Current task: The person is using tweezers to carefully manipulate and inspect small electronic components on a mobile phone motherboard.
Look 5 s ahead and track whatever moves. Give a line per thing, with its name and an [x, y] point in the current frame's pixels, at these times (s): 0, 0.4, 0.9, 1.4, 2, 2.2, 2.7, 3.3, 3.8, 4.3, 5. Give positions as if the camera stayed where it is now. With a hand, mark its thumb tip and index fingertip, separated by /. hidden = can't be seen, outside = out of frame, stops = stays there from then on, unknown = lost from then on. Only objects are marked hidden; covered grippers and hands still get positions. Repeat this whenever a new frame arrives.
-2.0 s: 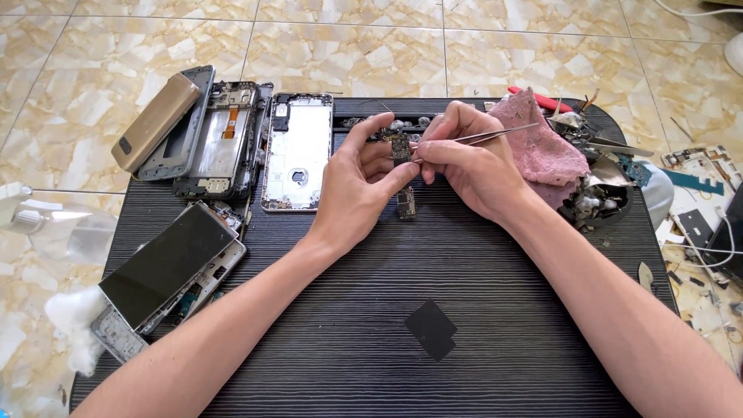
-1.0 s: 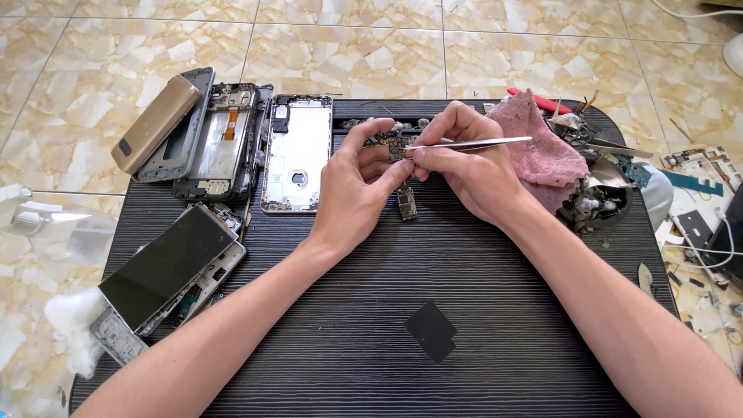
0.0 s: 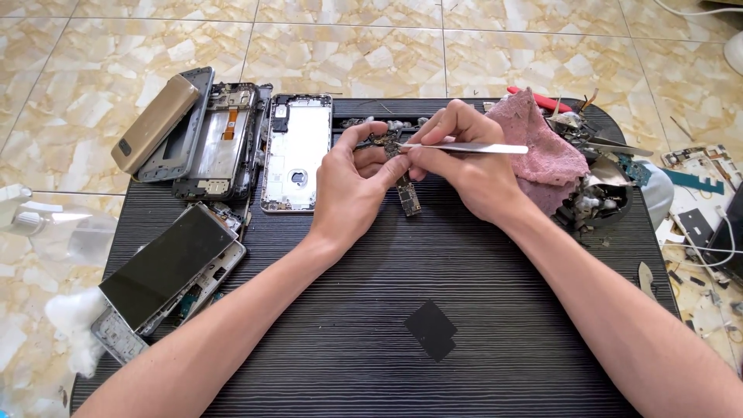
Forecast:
narrow phone motherboard: [395, 154] [395, 156] [393, 156] [391, 154] [394, 156] [396, 154] [402, 158] [408, 152] [388, 164] stops
metal tweezers: [463, 146] [463, 144] [460, 148] [458, 151] [474, 133] [475, 134] [470, 138] [473, 134] [467, 134] stops
left hand: [405, 160]/[383, 129] [407, 162]/[386, 124] [404, 162]/[386, 132] [405, 160]/[385, 131] [404, 172]/[384, 108] [401, 167]/[390, 102] [381, 160]/[377, 137] [404, 154]/[403, 147] [386, 143]/[394, 131] stops
right hand: [414, 150]/[430, 144] [413, 150]/[430, 142] [410, 154]/[426, 147] [407, 152]/[421, 145] [425, 146]/[436, 140] [424, 150]/[437, 142] [417, 148]/[431, 142] [427, 143]/[436, 135] [423, 142]/[426, 131] [422, 138]/[421, 130] [417, 140]/[418, 133]

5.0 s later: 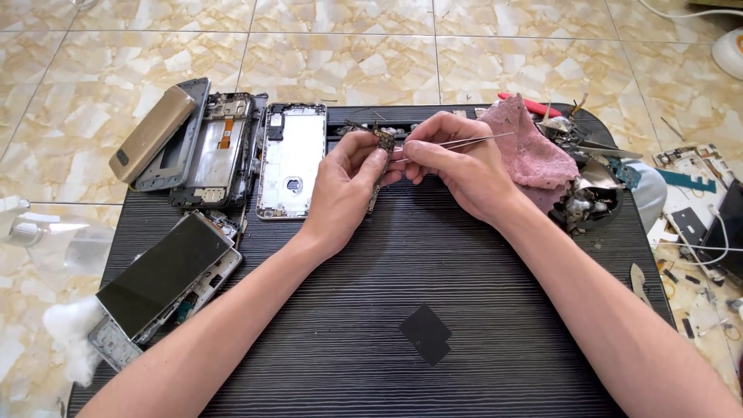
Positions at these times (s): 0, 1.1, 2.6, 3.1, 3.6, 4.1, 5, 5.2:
narrow phone motherboard: [380, 174] [379, 166] [376, 164] [376, 168] [374, 147] [373, 167] [375, 143] [376, 141]
left hand: [381, 150]/[388, 141] [376, 146]/[385, 137] [370, 145]/[378, 133] [373, 147]/[378, 132] [383, 152]/[374, 122] [371, 144]/[382, 132] [385, 145]/[388, 140] [386, 144]/[388, 141]
right hand: [409, 145]/[409, 138] [421, 126]/[419, 125] [404, 143]/[407, 128] [408, 138]/[413, 127] [405, 141]/[407, 127] [406, 143]/[407, 132] stops

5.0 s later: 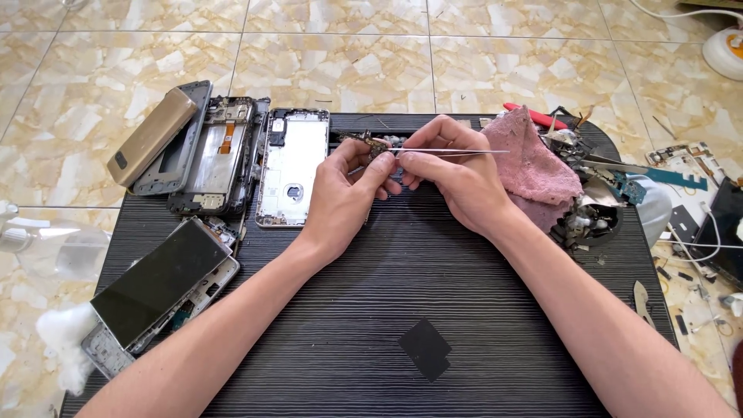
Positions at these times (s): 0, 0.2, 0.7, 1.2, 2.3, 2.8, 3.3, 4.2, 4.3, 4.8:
narrow phone motherboard: [376, 152] [377, 151] [377, 150] [383, 156] [386, 162] [385, 165] [386, 158] [396, 173] stops
metal tweezers: [448, 151] [448, 150] [448, 150] [455, 144] stops
left hand: [385, 155]/[388, 149] [386, 154]/[389, 150] [383, 156]/[388, 150] [375, 162]/[357, 124] [397, 170]/[377, 132] [403, 174]/[378, 144] [400, 169]/[368, 130] [385, 158]/[372, 143] [386, 160]/[371, 146] [385, 161]/[362, 151]
right hand: [403, 158]/[407, 143] [404, 158]/[407, 144] [406, 157]/[408, 141] [411, 150]/[413, 137] [415, 149]/[418, 138] [413, 153]/[414, 142] [419, 146]/[418, 138] [419, 148]/[426, 140] stops

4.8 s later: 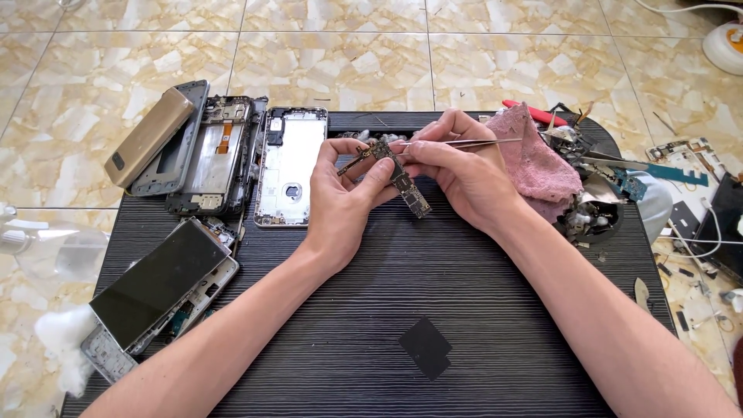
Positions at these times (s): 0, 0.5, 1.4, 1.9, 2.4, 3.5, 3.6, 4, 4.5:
narrow phone motherboard: [398, 174] [396, 176] [396, 174] [394, 177] [393, 175] [364, 157] [363, 157] [363, 158] [392, 170]
metal tweezers: [460, 143] [457, 150] [460, 141] [453, 153] [450, 147] [430, 181] [428, 181] [415, 199] [458, 150]
left hand: [383, 161]/[361, 151] [384, 158]/[366, 148] [385, 160]/[366, 148] [384, 162]/[362, 152] [380, 161]/[358, 151] [373, 156]/[349, 154] [372, 156]/[348, 154] [366, 157]/[343, 155] [378, 157]/[354, 143]
right hand: [414, 147]/[428, 142] [413, 150]/[428, 146] [420, 145]/[432, 139] [405, 152]/[425, 150] [402, 147]/[419, 143] [391, 156]/[389, 159] [391, 158]/[387, 159] [388, 167]/[378, 162] [417, 149]/[415, 139]

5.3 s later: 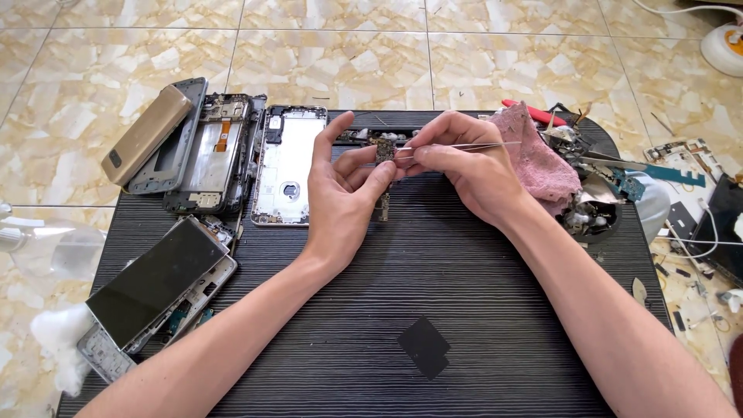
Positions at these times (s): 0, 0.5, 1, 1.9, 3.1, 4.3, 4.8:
left hand: [390, 166]/[348, 114] [384, 166]/[342, 113] [389, 164]/[360, 113] [380, 165]/[359, 119] [394, 165]/[369, 137] [394, 164]/[383, 138] [389, 160]/[383, 143]
right hand: [419, 153]/[416, 142] [410, 158]/[414, 147] [414, 149]/[416, 143] [402, 165]/[412, 155] [421, 150]/[423, 140] stops

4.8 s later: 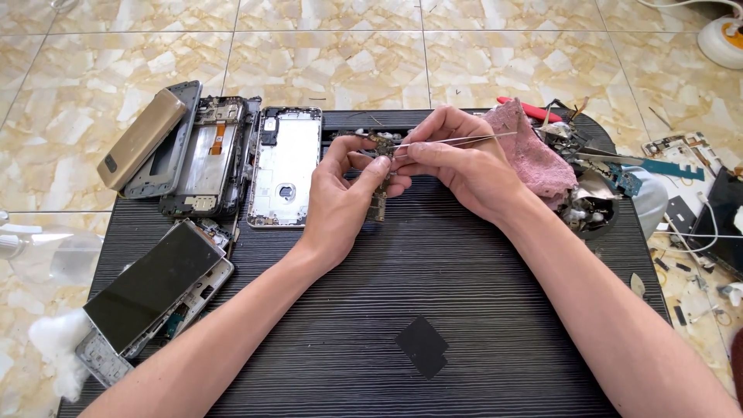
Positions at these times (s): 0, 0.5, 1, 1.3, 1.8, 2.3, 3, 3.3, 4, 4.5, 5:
narrow phone motherboard: [384, 154] [388, 173] [384, 179] stops
left hand: [384, 159]/[377, 142] [385, 156]/[384, 151] stops

